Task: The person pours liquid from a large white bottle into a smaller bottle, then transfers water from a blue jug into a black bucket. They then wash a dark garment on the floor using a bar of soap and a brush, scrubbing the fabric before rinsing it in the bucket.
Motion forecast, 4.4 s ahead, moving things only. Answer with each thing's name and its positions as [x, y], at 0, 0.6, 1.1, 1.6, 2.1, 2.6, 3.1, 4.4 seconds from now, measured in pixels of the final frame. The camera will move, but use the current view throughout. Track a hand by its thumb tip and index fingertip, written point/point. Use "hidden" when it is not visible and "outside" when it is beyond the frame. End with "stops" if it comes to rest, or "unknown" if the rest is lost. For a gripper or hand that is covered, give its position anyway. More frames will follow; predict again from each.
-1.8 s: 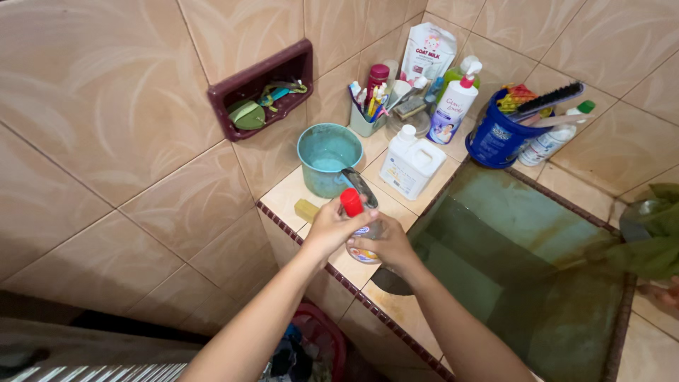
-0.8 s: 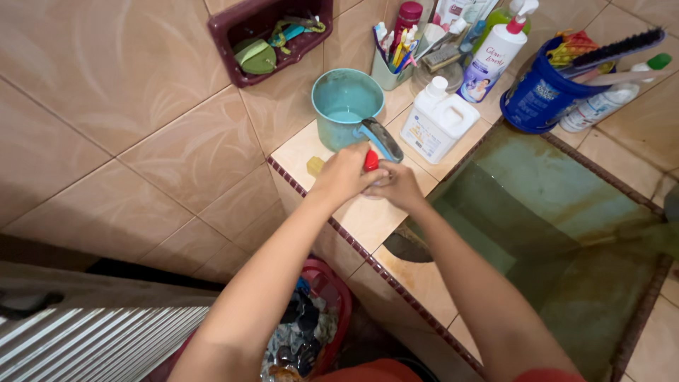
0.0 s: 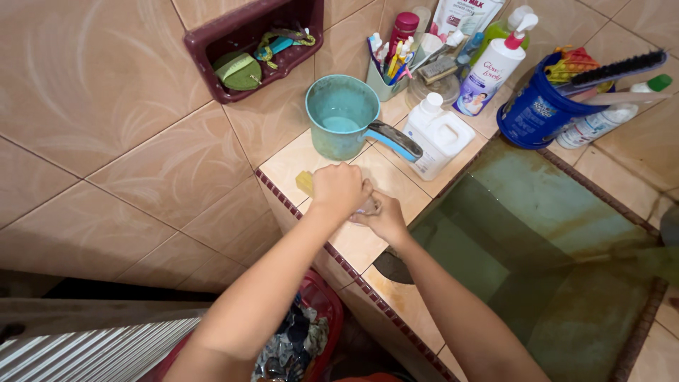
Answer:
small clear plastic bottle: [366, 206] [366, 201] [360, 196] [375, 193] [378, 200] stops
red pump cap with tube: [369, 169] [349, 167] [311, 165] [332, 205] [344, 200] [345, 208] [346, 216] [346, 216]
large white handled bottle: [438, 138] [438, 138] [438, 138] [438, 138] [437, 137] [479, 204] [459, 202] [455, 215]
white screw cap: [434, 101] [434, 101] [434, 101] [434, 101] [435, 99] [451, 173] [404, 175] [365, 236]
left hand: [368, 181]/[352, 184] [360, 169]/[347, 170] [319, 169]/[312, 163] [341, 206]/[330, 203] [352, 200]/[341, 178] [441, 176]/[467, 156] [407, 187]/[410, 167] [361, 240]/[367, 231]
right hand: [349, 219]/[354, 197] [356, 212]/[364, 192] [351, 211]/[358, 186] [380, 210]/[388, 181] [429, 153]/[462, 136] [497, 219]/[518, 168] [464, 217]/[485, 164] [466, 241]/[491, 194]

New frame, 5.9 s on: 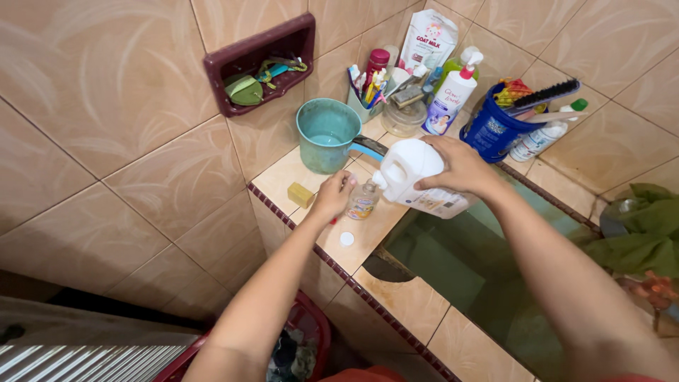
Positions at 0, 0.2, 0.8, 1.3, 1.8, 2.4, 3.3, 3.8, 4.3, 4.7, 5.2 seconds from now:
large white handled bottle: [421, 179] [418, 176] [412, 169] [408, 167] [403, 160] [401, 159] [392, 148] [389, 145] [389, 141] stops
small translucent inner plug: [347, 180] [347, 181] [347, 179] [346, 169] [346, 160] [345, 161] hidden hidden hidden hidden hidden
left hand: [354, 180]/[350, 177] [352, 180]/[351, 178] [355, 178]/[354, 178] [352, 169]/[353, 168] [349, 159]/[352, 157] [348, 160]/[352, 159] [343, 167]/[350, 166] stops
right hand: [420, 188]/[421, 145] [415, 187]/[415, 140] [406, 180]/[398, 131] [403, 180]/[389, 130] [401, 176]/[384, 131] [401, 176]/[379, 132] [401, 174]/[364, 137] [399, 173]/[359, 139] stops

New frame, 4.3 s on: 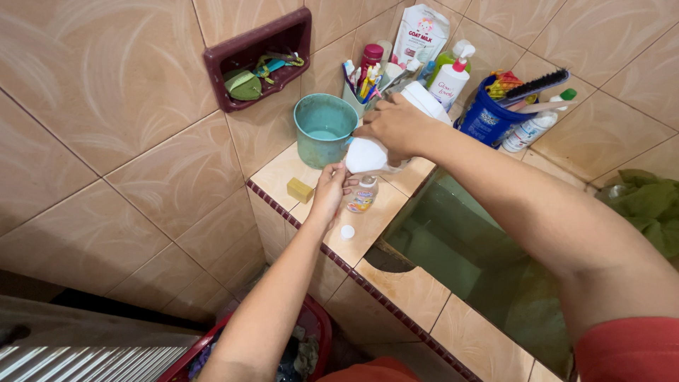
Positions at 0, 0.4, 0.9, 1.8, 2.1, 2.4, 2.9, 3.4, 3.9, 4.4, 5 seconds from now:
large white handled bottle: [390, 136] [390, 136] [390, 134] [393, 121] [393, 122] [410, 137] [464, 170] [473, 153] [413, 198] [312, 139] [310, 133]
teal water dipper jug: [325, 129] [325, 129] [325, 129] [325, 129] [325, 129] [325, 129] [325, 129] [325, 129] [325, 129] [326, 101] [385, 61]
small translucent inner plug: hidden hidden hidden [346, 158] [345, 159] [347, 160] [384, 158] [373, 156] [343, 171] [316, 185] [316, 185]
left hand: [342, 165]/[347, 166] [342, 165]/[348, 166] [341, 165]/[348, 166] [343, 157]/[352, 159] [343, 156]/[352, 159] [342, 157]/[350, 161] [382, 158]/[391, 161] [377, 157]/[375, 153] [325, 198]/[319, 198] [308, 160]/[280, 119] [316, 157]/[285, 130]
right hand: [400, 163]/[359, 137] [398, 163]/[357, 136] [399, 164]/[357, 138] [408, 155]/[361, 130] [409, 155]/[361, 130] [424, 163]/[389, 118] [472, 206]/[504, 150] [478, 188]/[518, 134] [433, 198]/[440, 169] [366, 128]/[372, 134] [410, 120]/[415, 128]

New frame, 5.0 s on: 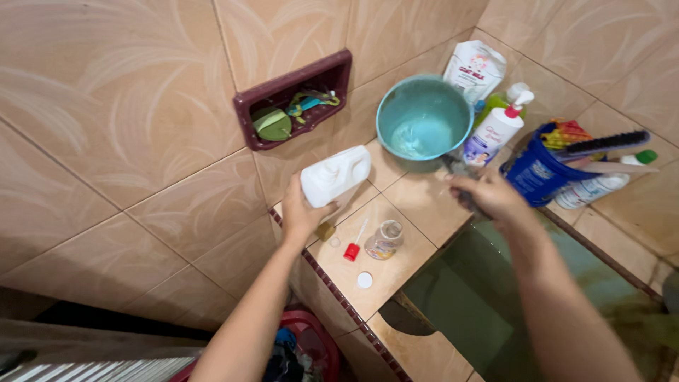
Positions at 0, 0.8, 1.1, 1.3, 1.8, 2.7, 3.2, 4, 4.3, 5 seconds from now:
large white handled bottle: [335, 180] [405, 168] [399, 169] [394, 170] [378, 170] [480, 181] [495, 218] [463, 248] [455, 246] [447, 238]
teal water dipper jug: [424, 122] [467, 83] [464, 85] [459, 86] [451, 178] [436, 217] stops
left hand: [338, 205]/[311, 175] [405, 185]/[383, 147] [400, 186]/[378, 150] [395, 188]/[372, 152] [378, 188]/[356, 154] [400, 168]/[379, 135] [390, 185]/[382, 162] [382, 250]/[387, 220] [381, 250]/[383, 210] [380, 252]/[384, 212]
right hand: [445, 179]/[449, 187] [480, 162]/[498, 156] [477, 159]/[493, 152] [475, 158]/[488, 153] [456, 200]/[456, 208] [472, 201]/[515, 158] [493, 236]/[528, 194] [466, 269]/[468, 210] [456, 267]/[456, 211] [454, 259]/[446, 201]

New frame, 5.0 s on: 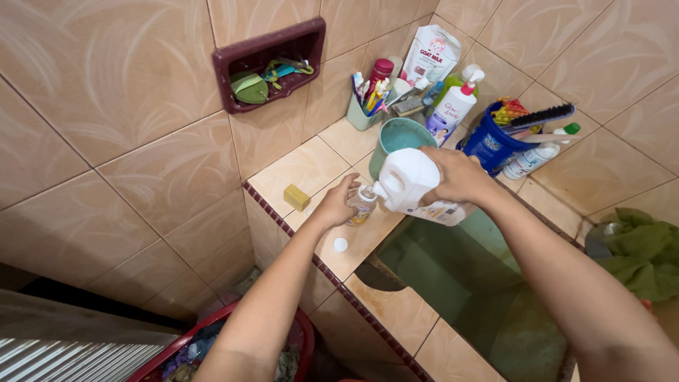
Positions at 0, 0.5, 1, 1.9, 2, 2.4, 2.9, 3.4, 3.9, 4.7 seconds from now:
small clear plastic bottle: [361, 206] [361, 205] [361, 205] [366, 206] [366, 206] [387, 188] stops
large white handled bottle: [419, 187] [418, 184] [418, 183] [422, 183] [422, 183] [435, 200] [435, 224] [416, 247] [393, 236] [387, 231]
white screw cap: [341, 245] [341, 245] [341, 245] [341, 245] [341, 245] [341, 245] [346, 242] [333, 228] [334, 241] hidden
small translucent inner plug: hidden hidden hidden hidden hidden hidden [312, 213] hidden hidden [374, 207]
left hand: [357, 213]/[359, 175] [356, 214]/[360, 176] [357, 215]/[360, 177] [355, 216]/[362, 178] [356, 216]/[362, 179] [339, 206]/[342, 185] [351, 249]/[342, 235] [338, 238]/[337, 222] [311, 222]/[314, 211] [374, 216]/[370, 211]
right hand: [425, 205]/[416, 154] [425, 204]/[415, 153] [425, 203]/[414, 151] [425, 200]/[412, 151] [426, 200]/[415, 150] [440, 210]/[438, 169] [439, 243]/[447, 208] [415, 270]/[425, 231] [387, 262]/[402, 225] [420, 243]/[449, 215]

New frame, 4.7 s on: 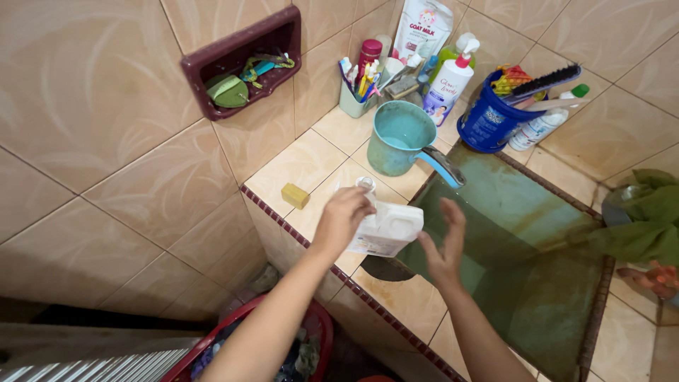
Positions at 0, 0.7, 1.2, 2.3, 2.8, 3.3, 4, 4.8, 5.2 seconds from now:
small clear plastic bottle: [365, 186] [365, 186] [365, 186] [365, 186] [365, 186] [365, 186] [384, 169] [394, 168] hidden
large white handled bottle: [384, 229] [384, 229] [384, 229] [380, 231] [383, 227] [383, 218] [506, 104] [524, 69] [565, 4]
white screw cap: hidden hidden hidden [365, 205] [367, 208] [370, 204] [505, 68] [475, 63] outside
left hand: [369, 211]/[365, 205] [373, 219]/[363, 196] [365, 209]/[356, 188] [371, 220]/[365, 190] [373, 238]/[365, 200] [375, 232]/[367, 194] [372, 193]/[375, 170] [495, 79]/[487, 47] [518, 39]/outside
right hand: [420, 234]/[448, 203] [374, 206]/[374, 202] [369, 201]/[372, 196] [368, 217]/[359, 192] [374, 191]/[397, 192] [391, 227]/[392, 197] [519, 97]/[531, 83] [503, 83]/[515, 63] outside

